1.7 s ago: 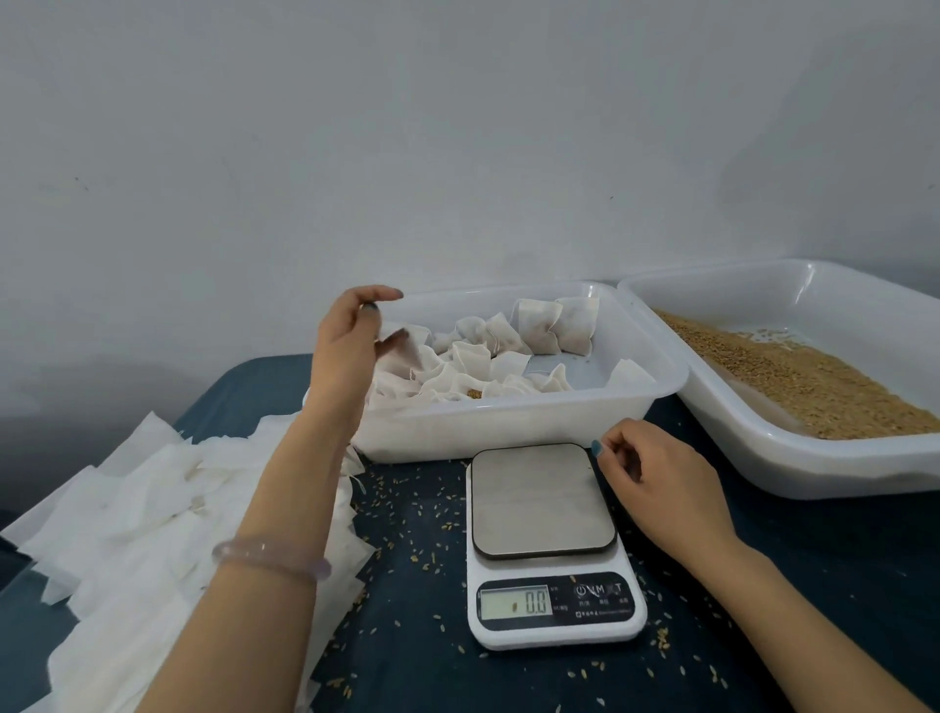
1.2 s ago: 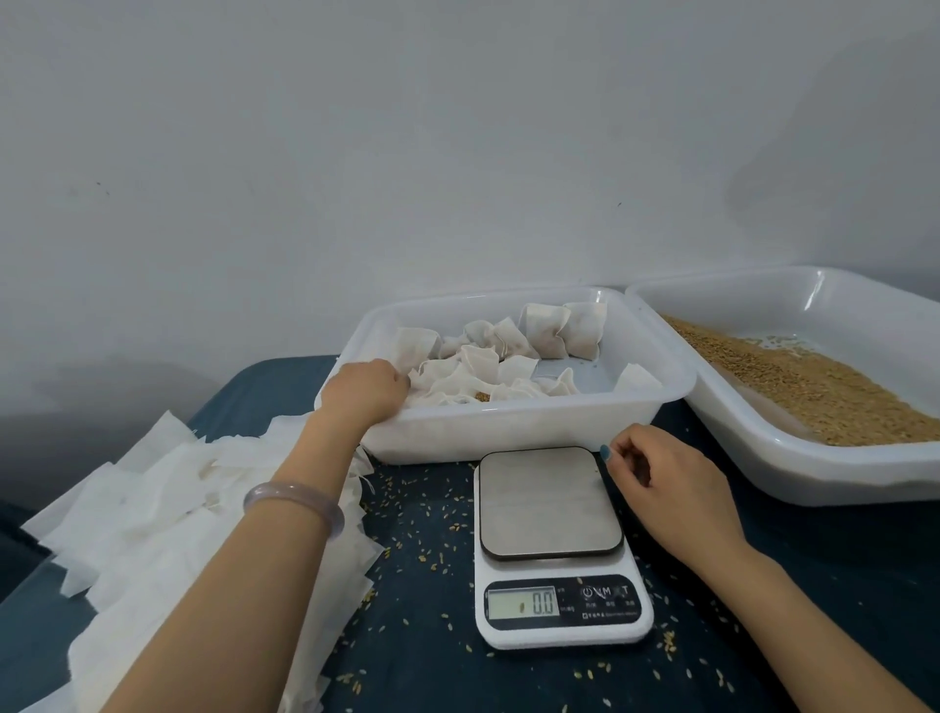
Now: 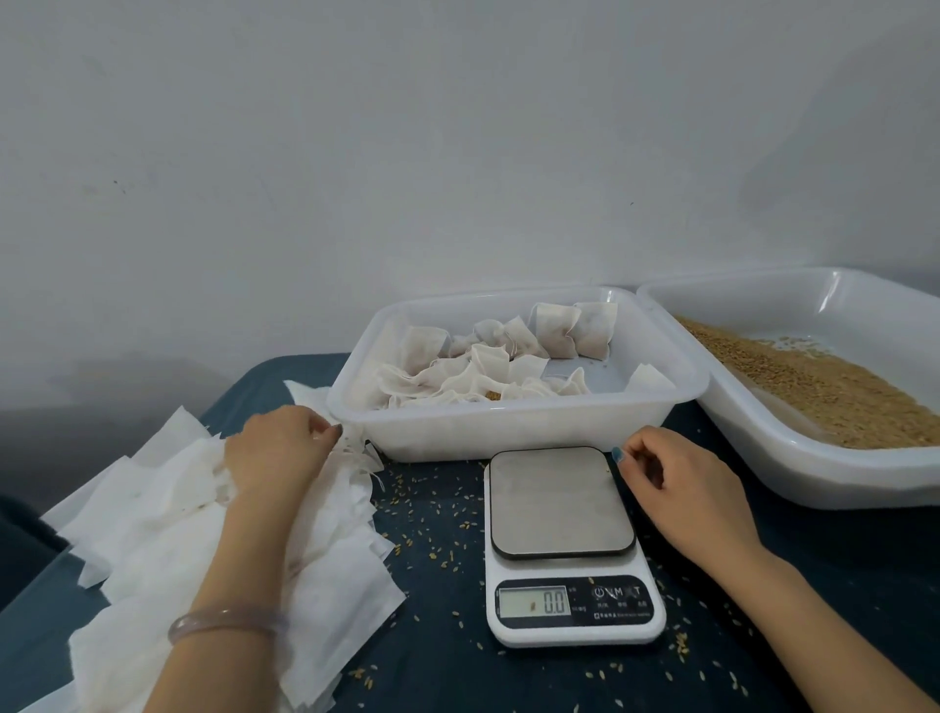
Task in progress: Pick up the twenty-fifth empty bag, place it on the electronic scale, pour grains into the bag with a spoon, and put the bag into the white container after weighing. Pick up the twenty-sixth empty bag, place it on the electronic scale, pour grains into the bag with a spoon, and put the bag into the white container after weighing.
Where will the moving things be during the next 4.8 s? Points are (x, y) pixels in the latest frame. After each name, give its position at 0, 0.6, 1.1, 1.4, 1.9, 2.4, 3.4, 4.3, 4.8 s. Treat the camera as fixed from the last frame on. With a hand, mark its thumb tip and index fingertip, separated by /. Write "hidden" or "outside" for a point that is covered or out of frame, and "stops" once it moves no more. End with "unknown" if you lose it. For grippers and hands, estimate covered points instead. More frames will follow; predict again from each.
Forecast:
white filter bag: (311, 400) (431, 393) (554, 472) (564, 435) (575, 435) (555, 464) (555, 467) (545, 479) (531, 463)
left hand: (321, 423)/(322, 441) (409, 366)/(377, 377) (535, 438)/(524, 421) (531, 447)/(523, 427) (539, 450)/(547, 445) (585, 464)/(559, 443) (551, 477)/(557, 427) (541, 506)/(536, 454) (553, 487)/(523, 459)
right hand: (618, 458)/(631, 472) (615, 454)/(622, 466) (592, 458)/(583, 444) (610, 437)/(608, 433) (595, 431)/(579, 454) (580, 456)/(572, 462) (579, 480)/(596, 494) (580, 465)/(595, 489) (581, 458)/(593, 468)

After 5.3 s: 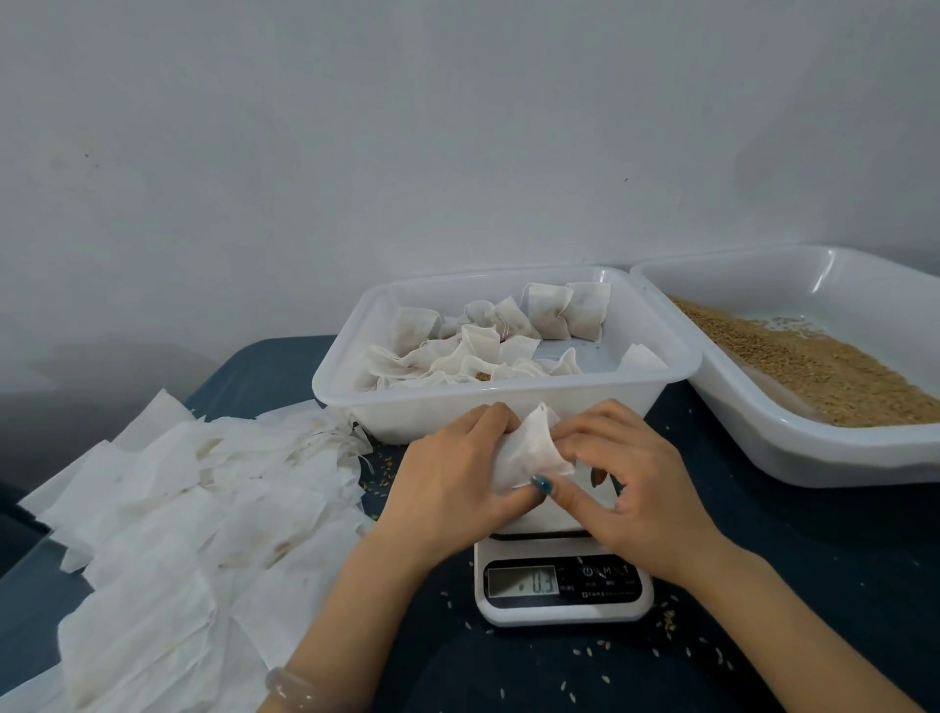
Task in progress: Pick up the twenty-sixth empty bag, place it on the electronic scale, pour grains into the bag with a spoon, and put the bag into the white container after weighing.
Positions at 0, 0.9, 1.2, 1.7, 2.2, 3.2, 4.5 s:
white filter bag: (523, 454) (519, 446) (522, 449) (522, 448) (521, 447) (514, 434) (495, 432)
clear plastic scoop: (777, 391) (777, 391) (778, 371) (779, 346) (779, 327) (733, 317) (588, 381)
left hand: (552, 481)/(517, 442) (521, 474)/(499, 448) (523, 474)/(501, 449) (519, 478)/(499, 451) (517, 479)/(501, 452) (521, 462)/(501, 449) (515, 456)/(492, 433)
right hand: (541, 474)/(545, 461) (627, 391)/(612, 380) (736, 341)/(716, 326) (771, 374)/(801, 404) (819, 378)/(830, 349) (754, 334)/(784, 368) (665, 353)/(634, 325)

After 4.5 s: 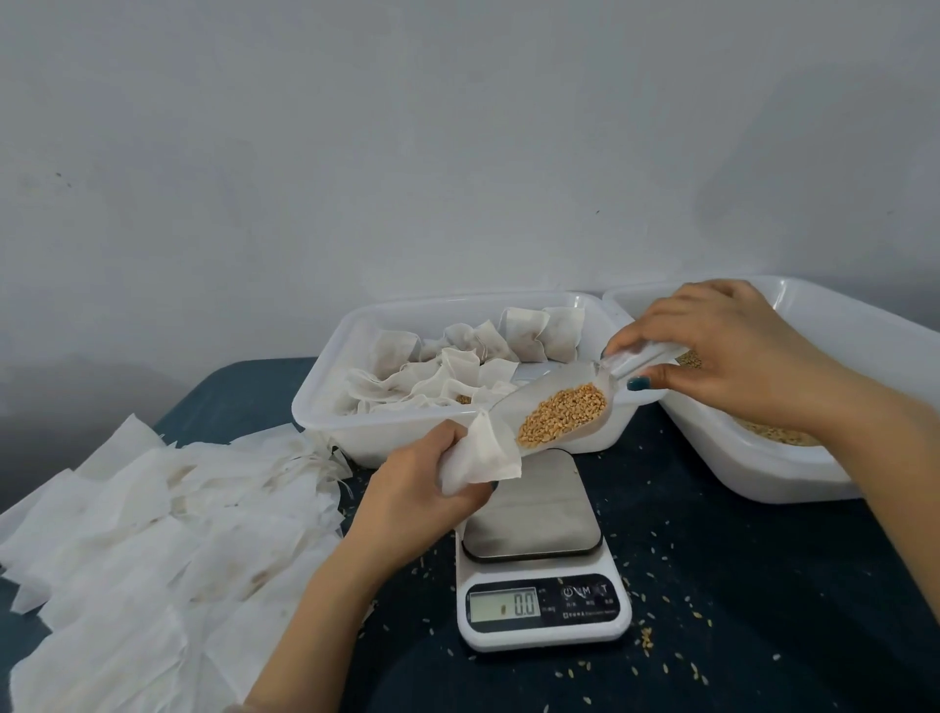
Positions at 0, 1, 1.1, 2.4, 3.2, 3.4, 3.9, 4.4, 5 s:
white filter bag: (477, 456) (481, 472) (481, 473) (454, 450) (509, 485) (509, 495) (509, 495) (509, 496) (434, 364)
clear plastic scoop: (566, 406) (536, 404) (535, 401) (704, 346) (741, 413) stops
left hand: (496, 479)/(474, 457) (520, 487)/(482, 465) (517, 481)/(486, 459) (462, 416)/(487, 431) (482, 466)/(513, 442) (478, 441)/(496, 425) (458, 431)/(470, 432) (490, 463)/(468, 466) (405, 340)/(432, 331)
right hand: (637, 378)/(607, 352) (607, 350)/(565, 321) (609, 340)/(566, 313) (737, 379)/(740, 398) (571, 442)/(588, 469) (590, 443)/(609, 478) (588, 455)/(601, 483) stops

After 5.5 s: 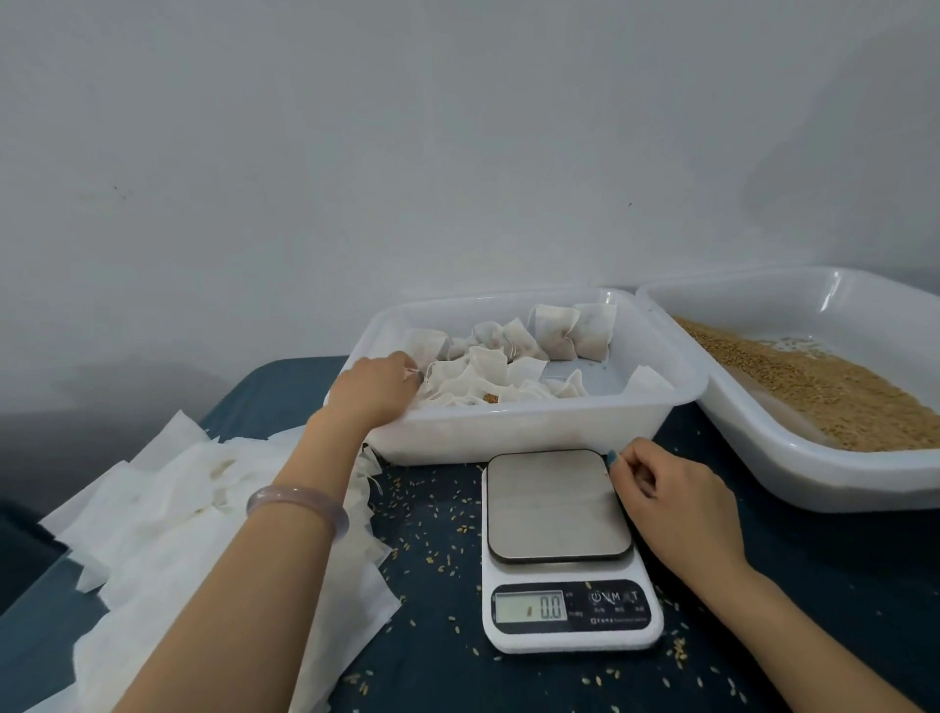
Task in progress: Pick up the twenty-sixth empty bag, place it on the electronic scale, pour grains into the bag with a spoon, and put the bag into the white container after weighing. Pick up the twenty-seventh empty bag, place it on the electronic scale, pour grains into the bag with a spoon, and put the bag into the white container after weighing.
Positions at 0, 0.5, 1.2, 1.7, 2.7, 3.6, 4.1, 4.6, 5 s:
white filter bag: hidden hidden hidden (340, 444) (366, 455) (534, 443) (542, 455) (549, 444) (541, 444)
left hand: (413, 371)/(411, 368) (285, 427)/(274, 416) (314, 441)/(320, 442) (327, 435)/(318, 439) (367, 409)/(364, 418) (519, 451)/(514, 423) (572, 468)/(570, 461) (583, 475)/(583, 456) (574, 463)/(566, 460)
right hand: (616, 462)/(632, 488) (617, 466)/(629, 488) (614, 466)/(626, 488) (617, 464)/(629, 488) (617, 464)/(626, 486) (574, 464)/(563, 480) (580, 466)/(587, 487) (580, 463)/(587, 478) (582, 462)/(587, 475)

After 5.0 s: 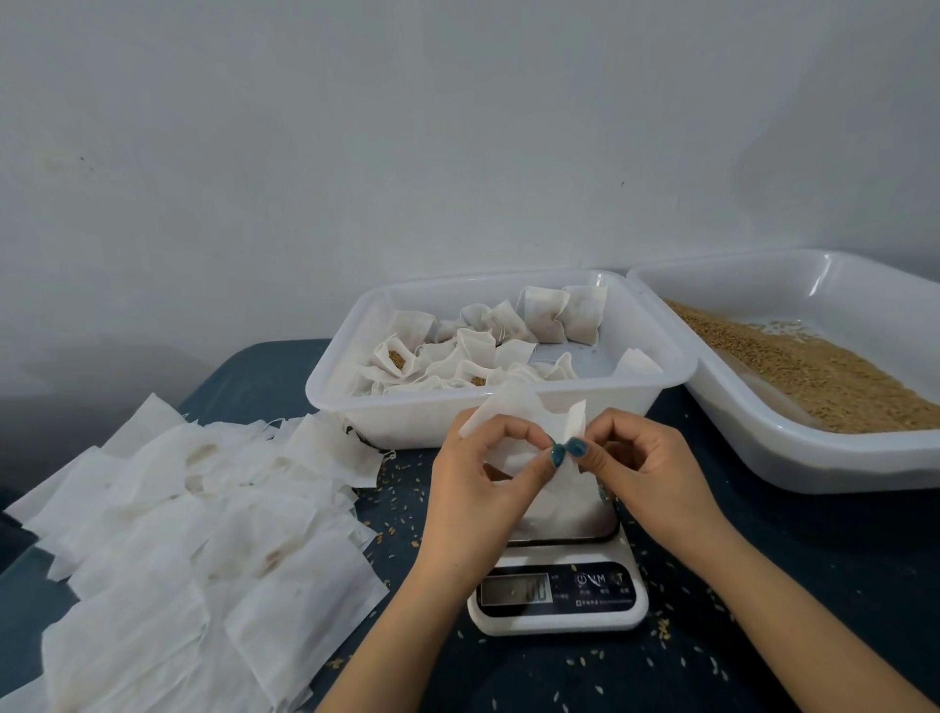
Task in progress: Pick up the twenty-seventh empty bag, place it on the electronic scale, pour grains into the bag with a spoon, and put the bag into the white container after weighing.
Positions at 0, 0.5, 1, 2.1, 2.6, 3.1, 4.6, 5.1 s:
white filter bag: (529, 426) (527, 423) (525, 416) (527, 440) (530, 442) (531, 456) (518, 448) (512, 443)
clear plastic scoop: (773, 397) (773, 397) (773, 397) (773, 397) (773, 397) (773, 397) hidden (749, 346)
left hand: (562, 445)/(554, 442) (554, 444)/(554, 443) (536, 428)/(538, 426) (539, 421)/(537, 424) (535, 420)/(536, 420) (552, 431)/(538, 396) (517, 468)/(500, 441) (519, 464)/(497, 436)
right hand: (570, 444)/(575, 457) (565, 449)/(567, 457) (562, 445)/(574, 463) (539, 475)/(549, 446) (549, 459)/(559, 450) (559, 454)/(550, 445) (757, 379)/(788, 391) (786, 361)/(832, 355)

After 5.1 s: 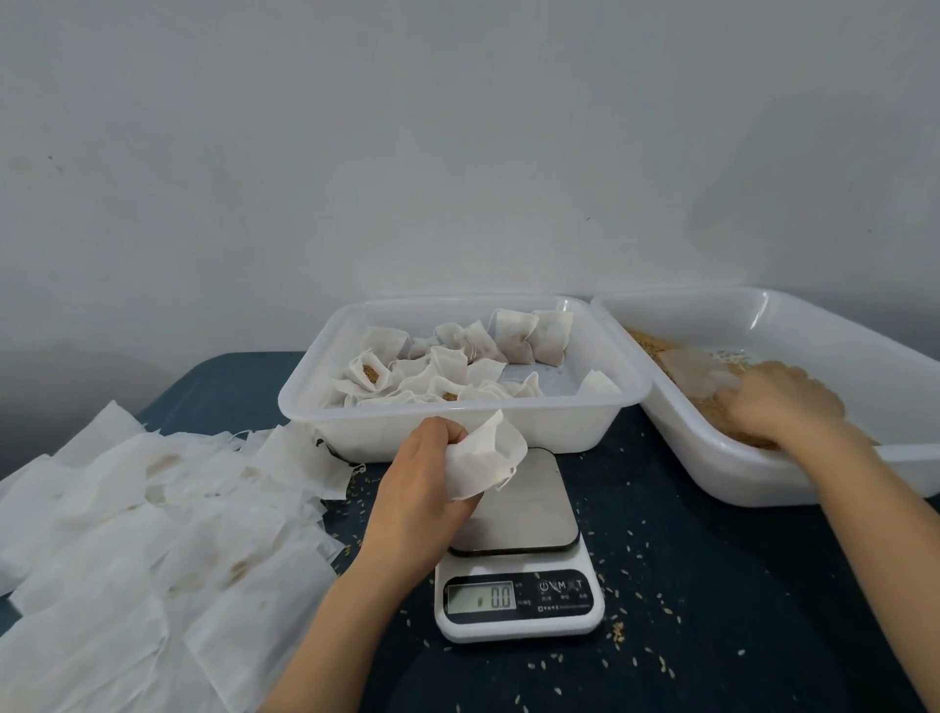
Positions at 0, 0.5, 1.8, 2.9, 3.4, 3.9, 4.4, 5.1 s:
white filter bag: (482, 457) (482, 454) (436, 436) (465, 466) (471, 475) (467, 470) (466, 468) (447, 454)
clear plastic scoop: (698, 372) (728, 390) (527, 386) (535, 415) (527, 410) (523, 402) (531, 397) (595, 317)
left hand: (487, 477)/(468, 450) (488, 473)/(468, 448) (446, 458)/(437, 435) (496, 483)/(469, 446) (498, 480)/(474, 440) (492, 473)/(473, 431) (483, 466)/(476, 439) (444, 444)/(470, 446)
right hand: (728, 387)/(767, 383) (793, 413)/(789, 414) (611, 393)/(597, 376) (595, 367)/(585, 352) (598, 346)/(574, 331) (589, 339)/(569, 319) (600, 338)/(582, 314) (660, 336)/(650, 339)

